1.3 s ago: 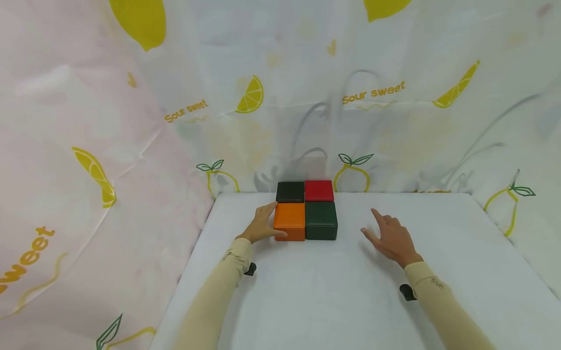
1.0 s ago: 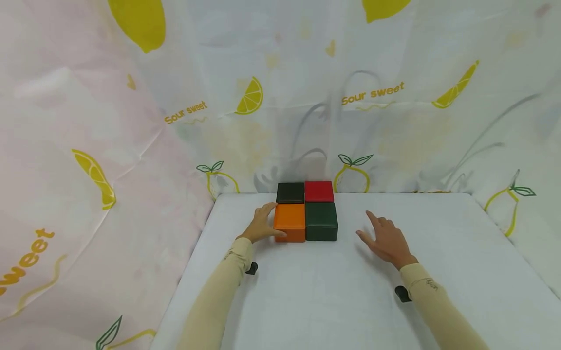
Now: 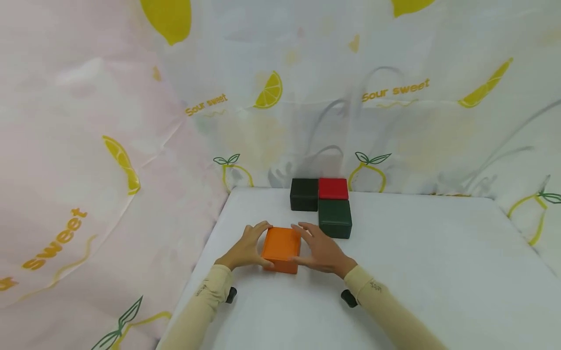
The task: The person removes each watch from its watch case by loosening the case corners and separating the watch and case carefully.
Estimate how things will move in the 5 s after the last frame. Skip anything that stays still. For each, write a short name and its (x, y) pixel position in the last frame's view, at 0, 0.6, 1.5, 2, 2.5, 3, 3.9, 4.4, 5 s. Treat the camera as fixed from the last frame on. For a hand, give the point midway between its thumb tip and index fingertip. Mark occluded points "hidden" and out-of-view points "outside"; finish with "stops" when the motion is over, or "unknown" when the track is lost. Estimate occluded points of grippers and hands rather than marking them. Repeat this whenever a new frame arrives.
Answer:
orange watch box: (281, 249) (254, 249) (255, 247) (258, 240) (257, 239) stops
left hand: (269, 247) (243, 249) (243, 252) (242, 250) (243, 248) (251, 250) (250, 248) stops
right hand: (286, 244) (254, 250) (256, 231) (261, 217) (263, 216) (264, 216) (265, 218) (250, 243) (245, 249)

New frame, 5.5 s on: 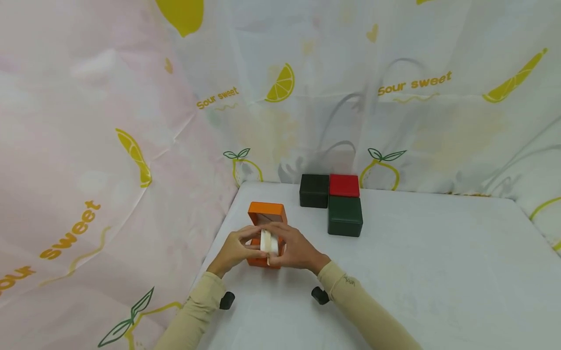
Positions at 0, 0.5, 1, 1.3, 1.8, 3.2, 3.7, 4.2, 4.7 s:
cream strap watch: (266, 242) (270, 243) (272, 244) (275, 244) (286, 243) (294, 255) stops
right hand: (258, 243) (260, 245) (262, 248) (264, 247) (277, 244) (284, 242) (285, 241) (284, 238) (293, 232)

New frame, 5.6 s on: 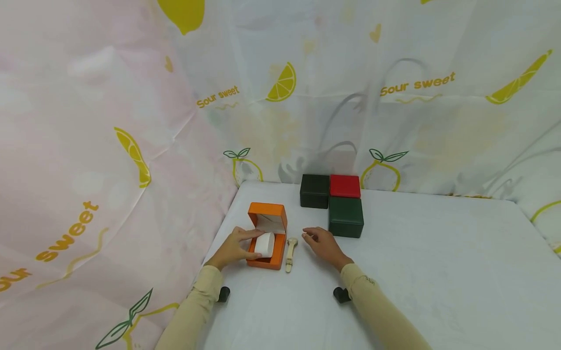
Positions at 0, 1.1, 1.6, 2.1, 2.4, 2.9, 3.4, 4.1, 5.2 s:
green watch box: (345, 217) (345, 217) (345, 217) (343, 217) (344, 217) (338, 225) (330, 238) (326, 244) (326, 243)
left hand: (258, 245) (259, 246) (261, 247) (276, 241) (289, 240) (302, 239) (310, 240) stops
right hand: (297, 234) (299, 235) (306, 226) (332, 214) (338, 218) (331, 224) (322, 237) (324, 246) (327, 227)

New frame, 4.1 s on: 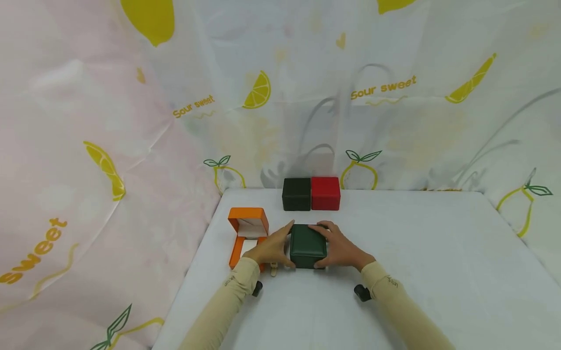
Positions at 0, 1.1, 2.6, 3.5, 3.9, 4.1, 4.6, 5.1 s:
green watch box: (308, 245) (308, 243) (309, 235) stops
pink strap watch: hidden (307, 252) (308, 247) (308, 247) (310, 246) (309, 246) (312, 244) (311, 238)
left hand: (291, 244) (289, 243) (300, 246) (304, 249) (304, 249) (304, 249) (304, 246) (304, 243)
right hand: (306, 247) (308, 228) (317, 234) (317, 233) (317, 233) (317, 233) (318, 234) (329, 223)

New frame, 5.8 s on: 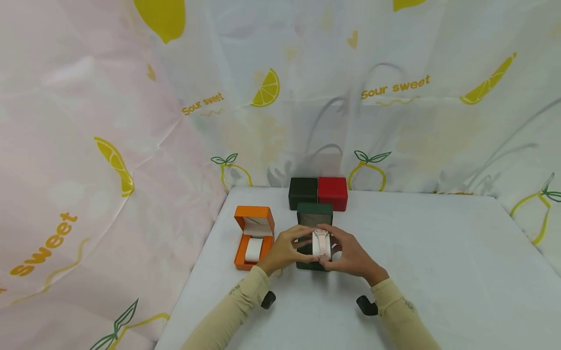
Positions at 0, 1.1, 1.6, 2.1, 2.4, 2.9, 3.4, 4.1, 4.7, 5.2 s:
pink strap watch: (322, 242) (324, 244) (326, 245) (331, 248) (340, 251) (342, 255) (339, 259) stops
right hand: (314, 245) (315, 248) (314, 248) (318, 242) (329, 236) (336, 238) (334, 243) (335, 244) (335, 239) (338, 236)

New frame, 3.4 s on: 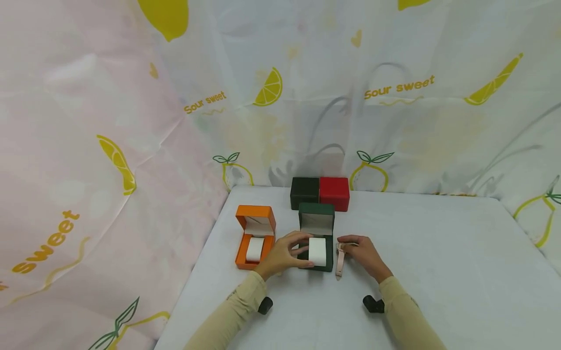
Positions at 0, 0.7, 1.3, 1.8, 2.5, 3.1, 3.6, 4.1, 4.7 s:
right hand: (336, 243) (337, 244) (337, 239) (339, 236) (339, 238) (339, 232) (333, 202) (326, 197) (329, 195)

